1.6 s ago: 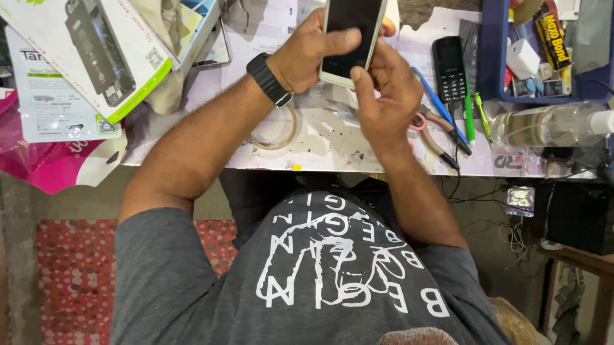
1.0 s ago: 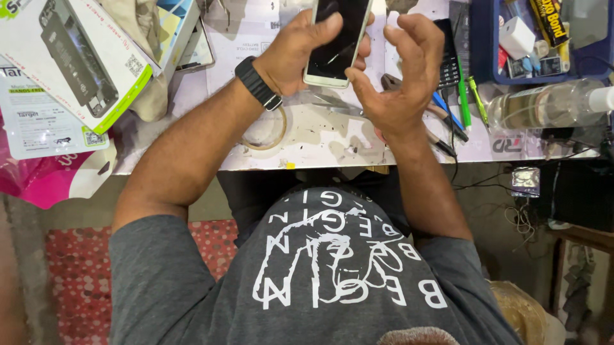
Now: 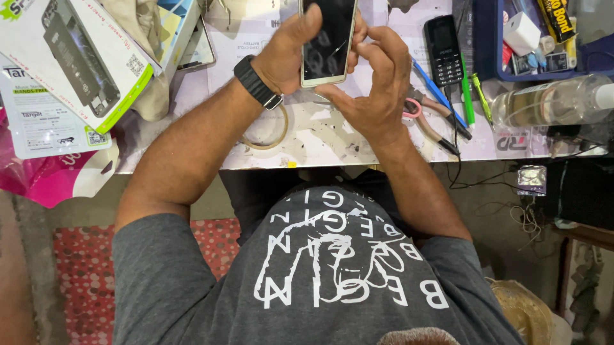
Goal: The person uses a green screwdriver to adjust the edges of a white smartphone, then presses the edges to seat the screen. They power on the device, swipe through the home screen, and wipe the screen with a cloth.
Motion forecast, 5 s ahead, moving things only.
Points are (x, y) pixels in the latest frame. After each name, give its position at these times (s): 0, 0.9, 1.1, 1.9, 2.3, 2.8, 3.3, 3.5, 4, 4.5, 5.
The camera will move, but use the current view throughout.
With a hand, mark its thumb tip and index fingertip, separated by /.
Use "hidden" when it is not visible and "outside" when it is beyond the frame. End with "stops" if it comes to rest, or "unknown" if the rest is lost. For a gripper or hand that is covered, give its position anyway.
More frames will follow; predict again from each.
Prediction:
white smartphone: (328, 34) (330, 37) (330, 35) (328, 39) (328, 41) (329, 40) (324, 37) (323, 37) (328, 45) (331, 51) (327, 50)
left hand: (306, 13)/(355, 25) (340, 43)/(360, 34) (319, 13)/(359, 28) (310, 13)/(356, 32) (310, 16)/(355, 31) (312, 24)/(357, 28) (313, 1)/(350, 14) outside/(350, 15) (320, 7)/(357, 30) (310, 13)/(356, 42) (313, 5)/(356, 28)
right hand: (317, 90)/(362, 47) (317, 87)/(359, 42) (311, 91)/(359, 42) (311, 98)/(360, 45) (312, 98)/(362, 44) (311, 90)/(363, 39) (315, 92)/(375, 37) (320, 89)/(384, 31) (324, 118)/(343, 74) (319, 124)/(329, 87) (330, 91)/(382, 42)

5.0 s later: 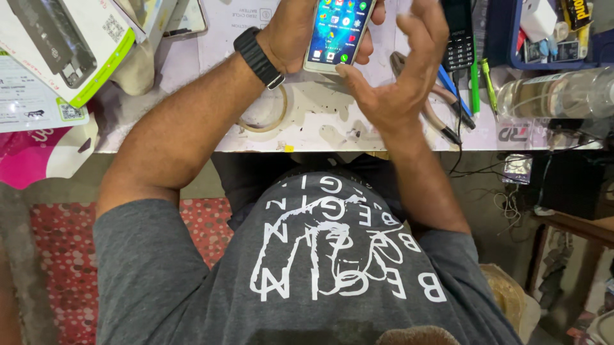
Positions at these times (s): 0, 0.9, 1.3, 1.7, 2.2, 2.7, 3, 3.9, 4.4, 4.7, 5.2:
white smartphone: (341, 24) (340, 33) (344, 43) (343, 47) (346, 51) (344, 50) (342, 51) (343, 52) (341, 57) stops
left hand: outside/(373, 1) outside outside outside/(379, 8) (359, 8)/(378, 15) (356, 2)/(374, 10) (353, 5)/(374, 12) (352, 3)/(373, 19) (345, 7)/(367, 22) (346, 3)/(369, 19) (347, 13)/(373, 27)
right hand: (340, 70)/(402, 18) (382, 41)/(332, 51) (380, 40)/(326, 50) (377, 39)/(322, 45) (379, 39)/(321, 48) (374, 35)/(321, 45) (375, 35)/(323, 42) (379, 44)/(344, 22) (370, 54)/(324, 48) stops

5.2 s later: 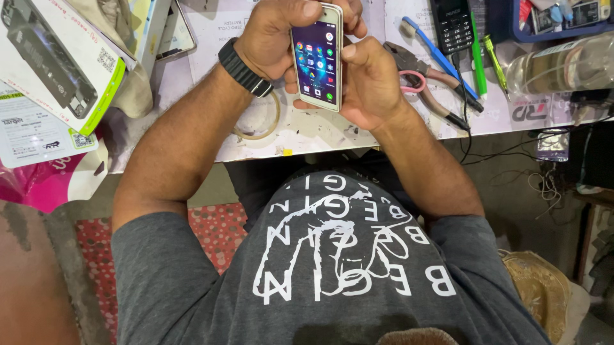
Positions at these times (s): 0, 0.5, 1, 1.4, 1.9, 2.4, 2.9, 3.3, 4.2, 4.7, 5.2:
left hand: (308, 10)/(344, 19) (319, 13)/(347, 26) (324, 16)/(349, 34) (327, 13)/(350, 26) (303, 38)/(342, 36) (304, 51)/(336, 42) (310, 43)/(334, 39) (310, 42)/(336, 40) (319, 26)/(342, 31) (327, 28)/(350, 27) (322, 31)/(346, 29)
right hand: (347, 50)/(301, 45) (349, 50)/(318, 19) (351, 54)/(316, 26) (358, 49)/(307, 44) (320, 99)/(304, 66) (313, 113)/(297, 70) (311, 115)/(300, 66) (310, 112)/(300, 66) (352, 51)/(297, 64) (354, 47)/(303, 65) (353, 46)/(303, 54)

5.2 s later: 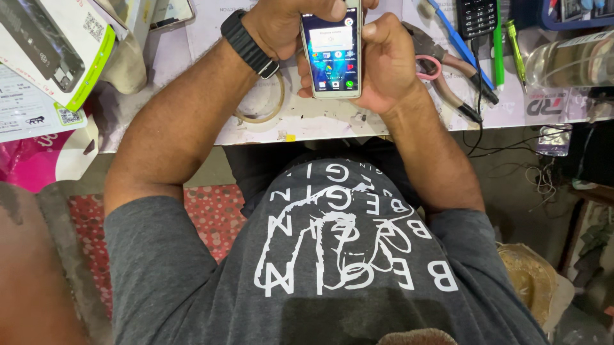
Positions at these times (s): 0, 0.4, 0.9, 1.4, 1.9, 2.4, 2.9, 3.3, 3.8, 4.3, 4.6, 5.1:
white smartphone: (332, 47) (331, 49) (328, 47) (325, 45) (328, 51) (325, 51) (325, 53) (331, 47) (320, 29) (322, 27) (323, 30) (320, 34)
left hand: (337, 9)/(362, 8) (343, 8)/(363, 6) outside/(338, 38) (315, 15)/(351, 21) (320, 29)/(354, 27) (317, 25)/(342, 29) (324, 29)/(344, 32) outside/(363, 7) outside outside outside/(343, 6) outside/(342, 7)
right hand: (369, 28)/(314, 34) (367, 29)/(312, 39) (361, 57)/(303, 43) (330, 93)/(302, 45) (323, 105)/(304, 50) (317, 108)/(303, 54) (317, 107)/(303, 54) (354, 58)/(309, 47) (379, 18)/(304, 10) (368, 12)/(309, 15) (363, 15)/(302, 32) (355, 26)/(301, 26)

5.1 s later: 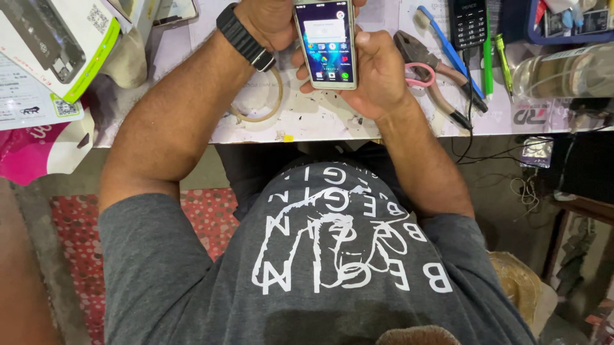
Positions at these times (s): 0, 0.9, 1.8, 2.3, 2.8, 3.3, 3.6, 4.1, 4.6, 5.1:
white smartphone: (327, 39) (328, 41) (331, 43) (332, 39) (339, 30) (353, 45) (336, 88) (321, 110) (323, 113) (315, 107)
left hand: outside/(348, 17) outside outside/(351, 13) outside/(351, 21) outside/(298, 8) unknown
right hand: (361, 33)/(309, 31) (357, 46)/(323, 25) (361, 40)/(319, 21) (369, 30)/(310, 37) (392, 12)/(323, 13) (390, 41)/(335, 31) (375, 76)/(321, 72) (342, 139)/(319, 90) (344, 152)/(329, 109) (338, 134)/(320, 101)

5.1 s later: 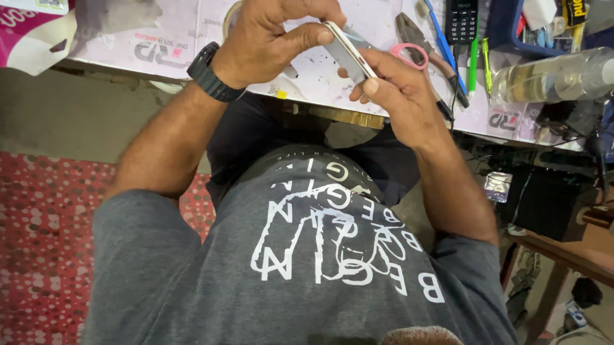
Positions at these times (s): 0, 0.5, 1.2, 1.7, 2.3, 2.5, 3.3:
white smartphone: (349, 54) (359, 28) (348, 25) (340, 30) (361, 33) stops
roll of tape: (246, 27) (246, 27) (246, 27) (246, 27) (256, 36) (239, 25) (226, 14)
right hand: (368, 84)/(350, 55) (402, 29)/(346, 20) (359, 71)/(354, 24) (347, 67)/(350, 18) (400, 26)/(352, 16) (402, 22)/(352, 14) (414, 27)/(357, 7)

